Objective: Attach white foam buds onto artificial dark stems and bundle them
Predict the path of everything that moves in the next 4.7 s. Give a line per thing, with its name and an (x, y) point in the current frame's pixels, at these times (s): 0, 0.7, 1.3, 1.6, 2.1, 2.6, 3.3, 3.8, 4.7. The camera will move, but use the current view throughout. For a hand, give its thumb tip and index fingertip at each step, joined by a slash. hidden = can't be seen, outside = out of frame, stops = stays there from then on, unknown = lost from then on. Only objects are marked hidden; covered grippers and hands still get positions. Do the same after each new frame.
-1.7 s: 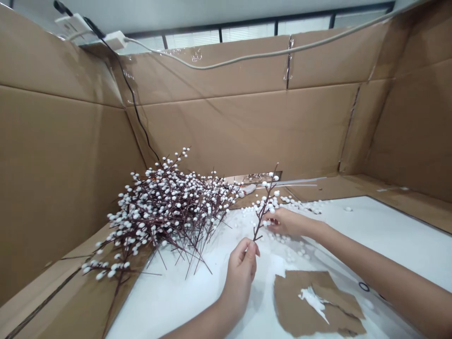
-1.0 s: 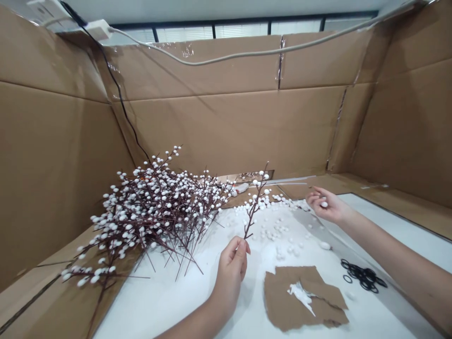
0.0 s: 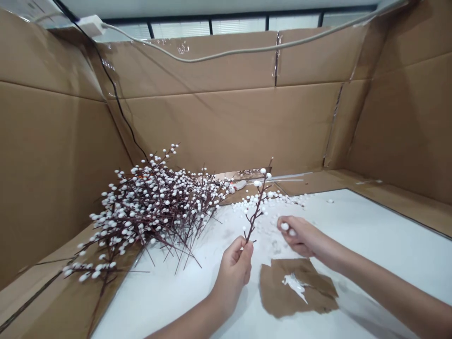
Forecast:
dark stem with white buds: (255, 213) (254, 222) (257, 225) (258, 226) (263, 228) (265, 231) (263, 231) (263, 232) (251, 241)
white foam bud: (285, 226) (265, 248) (265, 252) (266, 256) (268, 261) (269, 263) (268, 263) (265, 257) (256, 259)
left hand: (252, 242)/(244, 261) (261, 253)/(264, 273) (265, 256)/(264, 276) (264, 257)/(264, 282) (265, 262)/(266, 295) (265, 265)/(265, 296) (265, 264)/(264, 296) (250, 250)/(259, 272) (257, 234)/(250, 234)
right hand: (281, 223)/(284, 230) (264, 238)/(260, 254) (264, 240)/(265, 262) (264, 241)/(266, 265) (267, 250)/(269, 272) (268, 251)/(273, 276) (268, 253)/(274, 275) (270, 248)/(269, 265) (284, 224)/(284, 231)

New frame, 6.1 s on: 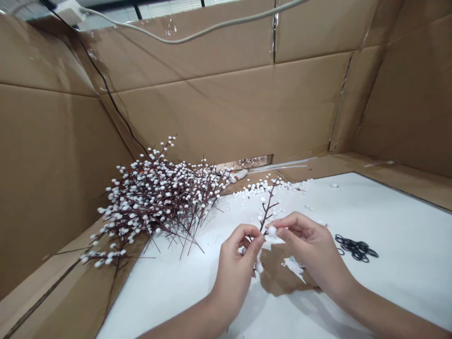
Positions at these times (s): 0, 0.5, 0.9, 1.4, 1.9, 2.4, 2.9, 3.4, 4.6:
dark stem with white buds: (259, 236) (261, 236) (262, 237) (263, 237) (262, 235) (255, 257) (242, 257) (246, 267) (250, 278)
white foam bud: (272, 231) (270, 233) (272, 237) (270, 239) (268, 241) (263, 249) (250, 247) (253, 256) (256, 269)
white foam bud: hidden hidden hidden hidden hidden hidden (295, 238) (292, 234) (282, 228)
white foam bud: hidden hidden hidden hidden hidden hidden (299, 248) hidden (291, 238)
left hand: (263, 236)/(262, 243) (262, 240)/(263, 248) (262, 242)/(264, 250) (262, 243)/(264, 251) (262, 241)/(262, 250) (263, 225)/(264, 225) (257, 220)/(253, 235) (262, 227)/(257, 239) (265, 234)/(267, 238)
right hand: (275, 227)/(274, 231) (274, 232)/(276, 238) (276, 235)/(277, 240) (273, 237)/(276, 245) (271, 240)/(275, 248) (268, 244)/(263, 247) (287, 223)/(285, 222) (282, 223)/(284, 209) (280, 219)/(284, 217)

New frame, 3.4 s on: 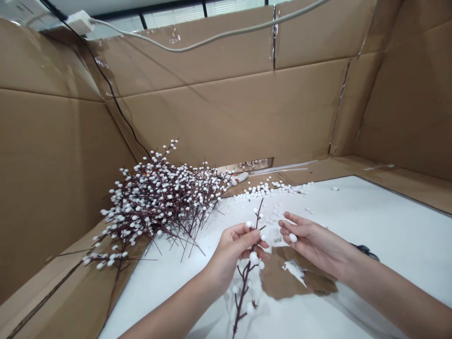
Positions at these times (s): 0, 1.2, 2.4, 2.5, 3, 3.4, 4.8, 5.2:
dark stem with white buds: (247, 269) (251, 281) (268, 286) (268, 286) (271, 284) (271, 286) (270, 290) (269, 291)
white foam bud: (254, 258) (257, 271) (276, 293) (276, 292) (277, 295) (277, 298) (276, 302) (276, 301)
white foam bud: (292, 237) (282, 231) (279, 242) (280, 242) (280, 245) (281, 248) (281, 252) (281, 252)
white foam bud: hidden (292, 240) hidden hidden hidden hidden (300, 248) (301, 248)
left hand: (263, 230)/(258, 242) (265, 237)/(268, 241) (280, 252)/(273, 256) (279, 252)/(273, 257) (279, 252)/(276, 265) (280, 253)/(277, 270) (281, 259)/(278, 276) (281, 257)/(279, 274)
right hand: (282, 226)/(284, 212) (281, 222)/(284, 220) (283, 230)/(287, 235) (283, 231)/(287, 236) (286, 237)/(290, 244) (286, 238)/(292, 247) (284, 246)/(292, 253) (283, 248)/(292, 254)

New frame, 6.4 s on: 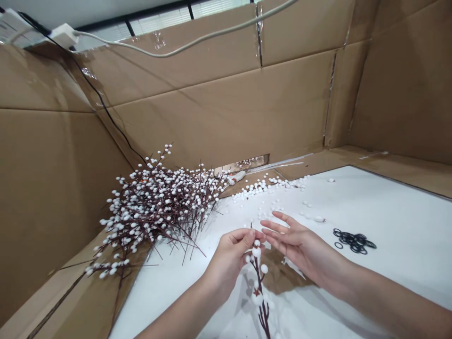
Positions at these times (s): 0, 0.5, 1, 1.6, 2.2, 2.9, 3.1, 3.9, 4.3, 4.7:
dark stem with white buds: (260, 286) (266, 295) (269, 298) (272, 301) (271, 302) (270, 302) (270, 303) (271, 307) (270, 309) (269, 305)
white foam bud: (256, 252) (260, 265) (265, 273) (269, 286) (268, 287) (270, 289) (271, 290) (271, 294) (269, 297) (266, 292)
white foam bud: (268, 245) (281, 228) (272, 226) (275, 238) (274, 239) (272, 240) (272, 241) (274, 246) stops
left hand: (258, 231)/(263, 238) (267, 238)/(275, 252) (272, 243)/(280, 260) (276, 251)/(289, 273) (276, 252)/(284, 276) (274, 253)/(285, 276) (274, 253)/(290, 276) (276, 255)/(287, 282) (274, 256)/(286, 282) (273, 254)/(284, 277)
right hand: (276, 234)/(274, 212) (278, 213)/(275, 223) (271, 223)/(269, 224) (272, 242)/(274, 237) (270, 245)/(269, 237) (274, 238)/(267, 240) (273, 238)/(268, 241) (273, 243)/(268, 247) stops

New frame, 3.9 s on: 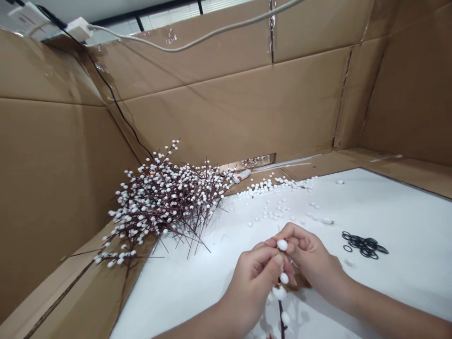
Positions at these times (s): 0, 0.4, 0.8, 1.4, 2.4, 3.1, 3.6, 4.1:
dark stem with white buds: (280, 305) (280, 307) (280, 305) (280, 298) (264, 284) hidden hidden outside
white foam bud: (279, 293) (277, 295) (274, 291) (259, 270) hidden hidden hidden hidden
white foam bud: (282, 245) (283, 248) (280, 246) (269, 233) (220, 234) hidden hidden hidden
left hand: (285, 255)/(296, 282) (283, 256)/(294, 281) (281, 253)/(292, 277) (272, 239)/(278, 258) (226, 213)/(222, 214) (215, 203)/(222, 195) (232, 227)/(234, 227) (207, 223)/(223, 209)
right hand: (281, 242)/(275, 246) (281, 245)/(275, 248) (280, 242)/(273, 246) (285, 223)/(270, 214) (284, 229)/(289, 270) unknown

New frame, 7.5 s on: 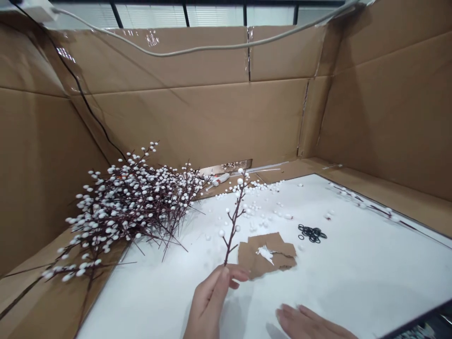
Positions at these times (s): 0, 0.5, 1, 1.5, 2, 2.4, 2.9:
dark stem with white buds: (234, 222) (213, 212) (217, 193) (220, 179) (221, 177) (222, 179) (233, 169)
left hand: (228, 267)/(246, 284) (209, 236)/(220, 246) unknown

